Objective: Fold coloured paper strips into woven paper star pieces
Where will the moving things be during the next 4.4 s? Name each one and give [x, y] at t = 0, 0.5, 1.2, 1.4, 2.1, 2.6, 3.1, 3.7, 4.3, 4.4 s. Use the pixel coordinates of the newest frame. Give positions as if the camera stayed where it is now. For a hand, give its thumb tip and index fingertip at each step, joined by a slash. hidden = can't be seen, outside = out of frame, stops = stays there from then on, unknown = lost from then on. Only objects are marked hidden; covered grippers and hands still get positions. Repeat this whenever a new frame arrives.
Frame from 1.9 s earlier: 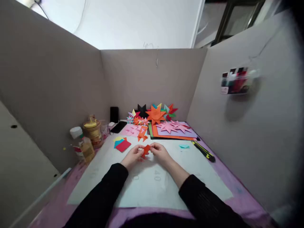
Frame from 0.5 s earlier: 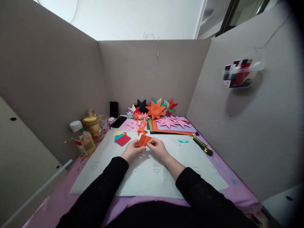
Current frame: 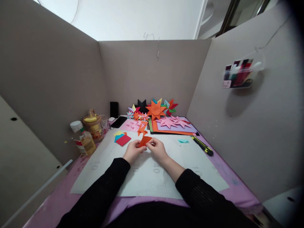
right hand: [148, 144]/[148, 145] [148, 144]/[149, 145] [148, 143]/[148, 144] [148, 143]/[148, 146] [149, 144]/[149, 146] [149, 144]/[150, 145] [148, 143]/[149, 143] [147, 144]/[150, 137] stops

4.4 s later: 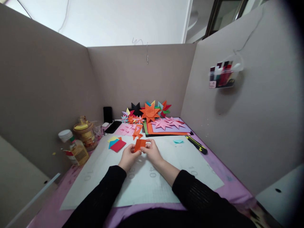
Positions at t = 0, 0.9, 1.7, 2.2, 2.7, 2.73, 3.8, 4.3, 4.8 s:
small orange folding paper: [140, 145] [142, 147] [140, 147] [139, 144] [138, 143] [138, 143] [139, 153] stops
left hand: [142, 150]/[139, 149] [137, 153]/[138, 141] [140, 154]/[141, 152] [140, 149]/[139, 150] [140, 148]/[137, 149] [140, 148]/[137, 149] [139, 159]/[139, 159] [139, 154]/[138, 157] [139, 154]/[138, 156]
right hand: [142, 147]/[147, 142] [143, 148]/[146, 149] [144, 149]/[146, 145] [145, 147]/[145, 146] [143, 148]/[145, 146] [144, 148]/[145, 145] [144, 159]/[139, 160] [148, 158]/[140, 158] [148, 159]/[140, 160]

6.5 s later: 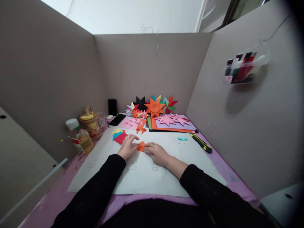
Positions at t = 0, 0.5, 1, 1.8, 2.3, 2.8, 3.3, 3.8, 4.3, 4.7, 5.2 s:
small orange folding paper: [141, 146] [140, 148] [141, 145] [142, 140] [144, 142] [144, 141] [145, 141] [148, 136] stops
right hand: [148, 153]/[143, 152] [145, 156]/[142, 149] [149, 148]/[145, 144] [148, 143]/[148, 140] [151, 143]/[150, 141] [151, 144]/[149, 143] [151, 140]/[151, 140] [153, 138]/[154, 139] [154, 140]/[154, 138] [154, 138]/[154, 138] [154, 137]/[157, 136]

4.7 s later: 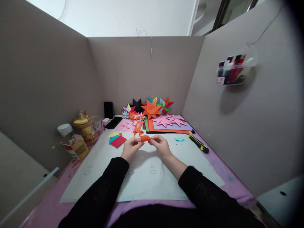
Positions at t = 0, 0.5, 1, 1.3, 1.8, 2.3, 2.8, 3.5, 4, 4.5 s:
small orange folding paper: [145, 138] [145, 139] [146, 144] [146, 144] [146, 145] [143, 145] [145, 147] [138, 143] [148, 148] [146, 147]
left hand: [144, 143]/[142, 142] [143, 141]/[140, 139] [145, 143]/[144, 141] [145, 143]/[145, 143] [145, 144]/[145, 146] [144, 143]/[144, 145] [145, 144]/[145, 146] [135, 138]/[135, 141] [146, 145]/[145, 147] [144, 145]/[144, 147]
right hand: [151, 140]/[151, 140] [151, 139]/[154, 138] [149, 143]/[150, 142] [149, 143]/[149, 142] [149, 144]/[149, 141] [151, 140]/[153, 137] [148, 142]/[148, 144] [147, 145]/[147, 149] [148, 142]/[149, 145] [148, 143]/[148, 145]

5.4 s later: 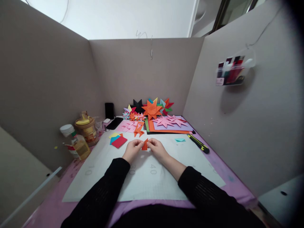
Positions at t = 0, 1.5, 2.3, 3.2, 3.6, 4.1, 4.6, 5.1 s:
small orange folding paper: [145, 145] [145, 140] [147, 140] [148, 138] stops
right hand: [147, 143]/[148, 145] [149, 145]/[148, 138] [148, 146]/[148, 145] [149, 145]/[150, 144] [149, 144]/[151, 143] [149, 142]/[153, 143] [148, 144]/[148, 142] [149, 142]/[151, 142]

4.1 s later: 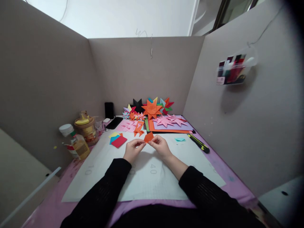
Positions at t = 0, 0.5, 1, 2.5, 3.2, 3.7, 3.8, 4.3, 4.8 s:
left hand: [146, 144]/[145, 143] [145, 143]/[144, 143] [145, 143]/[144, 141] [146, 143]/[145, 143] [145, 142]/[137, 142] [148, 144]/[146, 146] stops
right hand: [149, 142]/[153, 143] [148, 144]/[148, 142] [149, 142]/[151, 142] [150, 140]/[153, 142] [153, 137]/[158, 133] [149, 140]/[155, 136] [150, 140]/[155, 136] [153, 137]/[156, 134] [150, 140]/[152, 137]

